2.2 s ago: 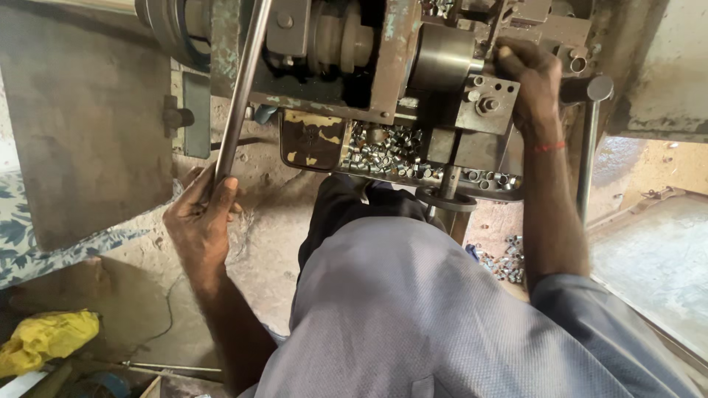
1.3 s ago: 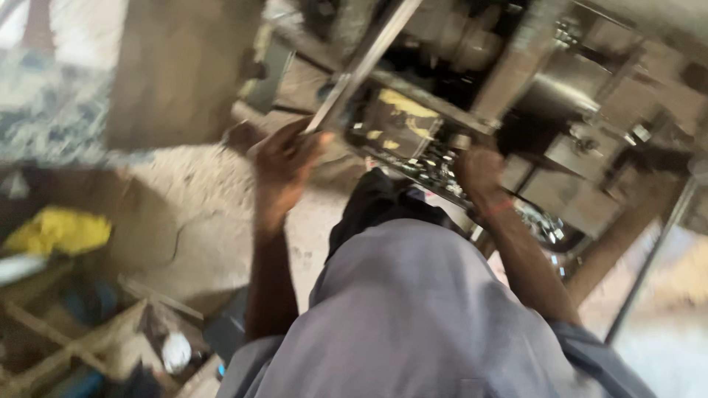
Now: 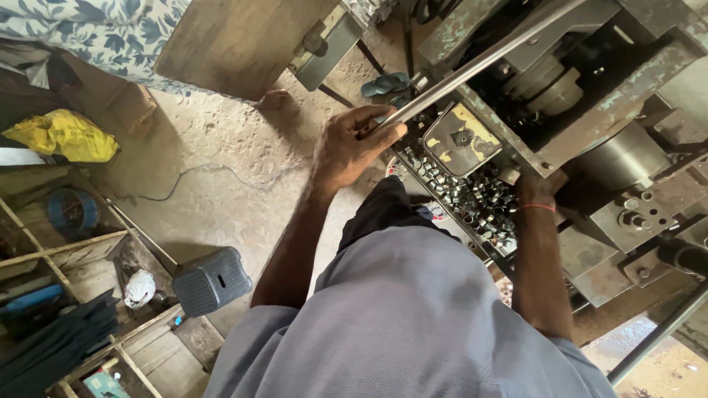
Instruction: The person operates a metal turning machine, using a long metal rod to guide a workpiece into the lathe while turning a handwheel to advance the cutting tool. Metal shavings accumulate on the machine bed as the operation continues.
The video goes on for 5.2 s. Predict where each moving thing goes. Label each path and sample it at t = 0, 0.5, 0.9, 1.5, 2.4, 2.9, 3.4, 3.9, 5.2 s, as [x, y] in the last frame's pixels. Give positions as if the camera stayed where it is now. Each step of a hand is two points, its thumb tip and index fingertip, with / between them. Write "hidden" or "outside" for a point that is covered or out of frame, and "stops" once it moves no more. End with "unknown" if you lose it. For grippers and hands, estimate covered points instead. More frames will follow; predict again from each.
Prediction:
long steel lever: [487, 57] [491, 47] [405, 41] [394, 9] [541, 15] [525, 15] [505, 29] [454, 11] outside
round metal handwheel: [521, 268] [521, 268] [521, 268] [521, 268] [521, 268] [521, 268] [521, 268] [521, 268] [508, 256]
left hand: [401, 130]/[393, 116] [398, 128]/[387, 111] [341, 143]/[334, 127] [318, 140]/[310, 124] [421, 103]/[416, 93] [412, 105]/[404, 91] [381, 86]/[372, 89] [280, 20]/[317, 38] outside
right hand: [528, 168]/[521, 153] [528, 147]/[535, 143] [488, 133]/[488, 118] [475, 145]/[494, 116] [673, 242]/[683, 238] outside unknown

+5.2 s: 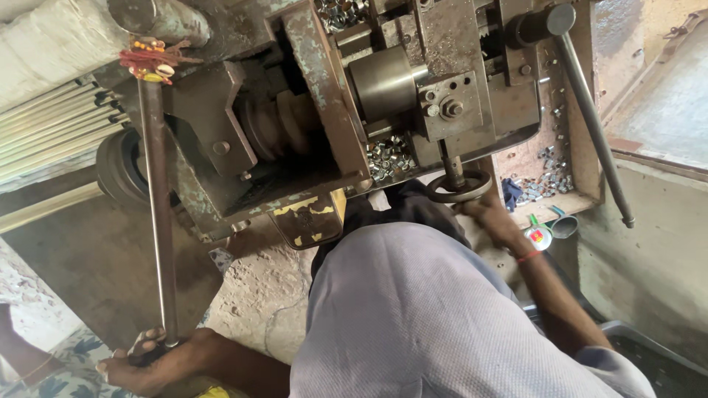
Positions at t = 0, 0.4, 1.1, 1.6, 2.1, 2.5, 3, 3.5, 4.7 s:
left hand: [129, 365]/[116, 351] [110, 377]/[119, 347] [106, 370]/[123, 347] [116, 368]/[122, 350] [114, 368]/[122, 352] [139, 362]/[123, 353] [106, 377]/[115, 350] [104, 371]/[115, 353] [148, 339]/[114, 353]
right hand: [464, 209]/[457, 211] [439, 208]/[438, 202] [508, 174]/[477, 201] [514, 168]/[489, 200] [433, 196]/[433, 189] [440, 204]/[437, 196] [442, 203]/[440, 189] [458, 201]/[451, 211] [471, 189]/[465, 189]

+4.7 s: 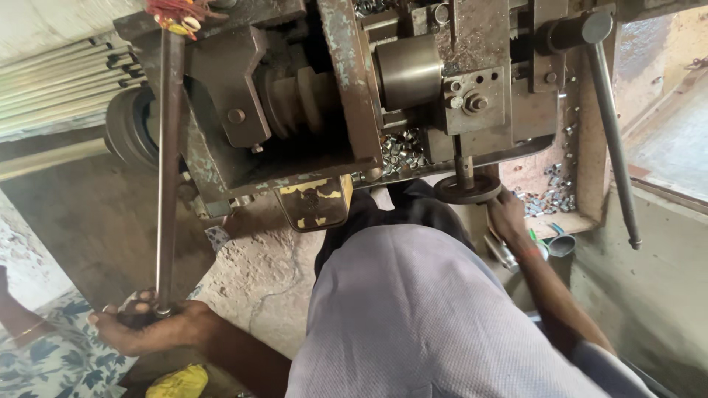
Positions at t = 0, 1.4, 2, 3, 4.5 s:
long steel lever: [168, 168] [167, 166] [167, 165] [183, 163] [168, 164]
left hand: [134, 304]/[98, 314] [104, 339]/[104, 313] [104, 334]/[106, 310] [140, 321]/[113, 322] [110, 336]/[110, 310]
right hand: [479, 192]/[471, 192] [515, 175]/[482, 178] [512, 181]/[486, 205] [464, 195]/[460, 186] [474, 192]/[473, 209]

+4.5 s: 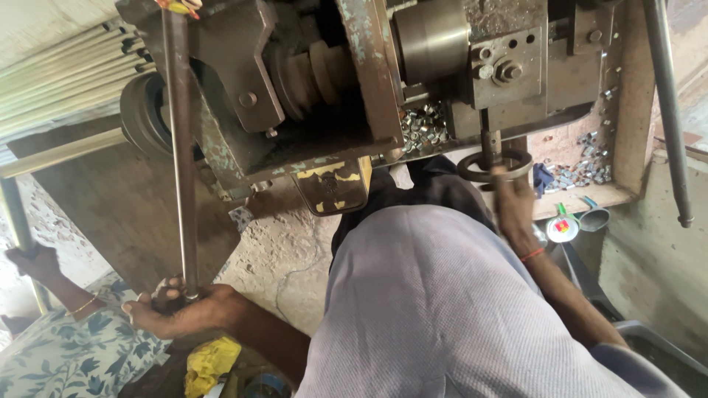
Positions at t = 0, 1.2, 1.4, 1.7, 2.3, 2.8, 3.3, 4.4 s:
left hand: [139, 320]/[138, 295] [133, 325]/[134, 297] [132, 318]/[138, 295] [142, 311]/[134, 295] [171, 289]/[135, 302] [171, 279]/[128, 300] [179, 292]/[143, 314] [155, 303]/[128, 300]
right hand: [500, 168]/[499, 187] [502, 175]/[496, 166] [470, 176]/[471, 175] [539, 154]/[506, 161] [553, 147]/[522, 179] [503, 176]/[497, 176] [490, 168]/[484, 164] [556, 145]/[515, 164]

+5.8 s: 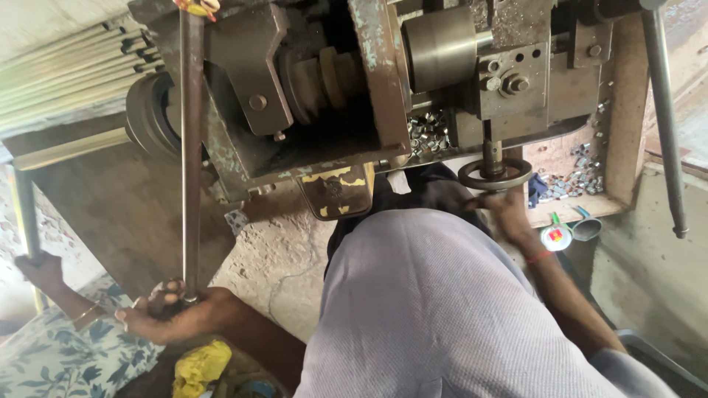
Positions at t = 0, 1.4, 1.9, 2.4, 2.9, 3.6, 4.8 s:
left hand: [165, 296]/[128, 313] [163, 297]/[131, 316] [175, 304]/[153, 311] [155, 309]/[129, 311] [150, 315]/[126, 311] [162, 293]/[131, 314] [140, 319]/[126, 306]
right hand: [483, 194]/[481, 181] [466, 187]/[463, 182] [480, 185]/[475, 183] [507, 193]/[499, 184] [541, 169]/[508, 170] [517, 177]/[499, 181] [499, 196]/[491, 189]

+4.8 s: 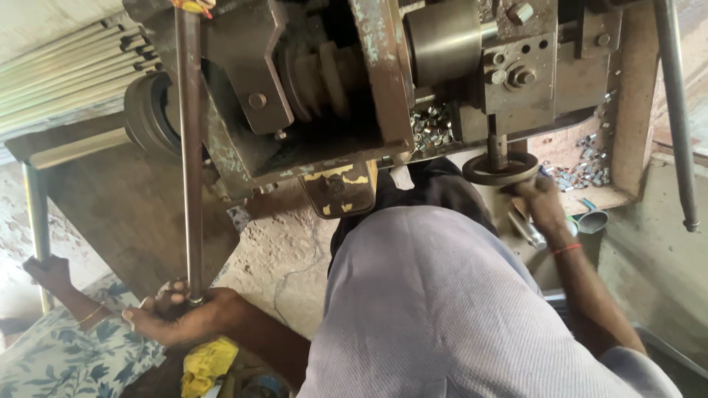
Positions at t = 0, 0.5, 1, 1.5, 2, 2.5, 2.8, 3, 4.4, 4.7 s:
left hand: [147, 316]/[133, 303] [167, 291]/[132, 311] [169, 299]/[136, 308] [181, 287]/[134, 312] [185, 290]/[148, 317] [147, 313]/[140, 304] [140, 323]/[138, 303] [150, 314]/[135, 304] [186, 296]/[149, 322] [172, 297]/[135, 313]
right hand: [506, 189]/[497, 181] [548, 160]/[513, 162] [563, 151]/[526, 181] [512, 171]/[506, 172] [494, 171]/[488, 164] [492, 170]/[496, 167] [536, 165]/[507, 170] [560, 154]/[517, 167] [494, 175]/[486, 168] [470, 185]/[472, 181]

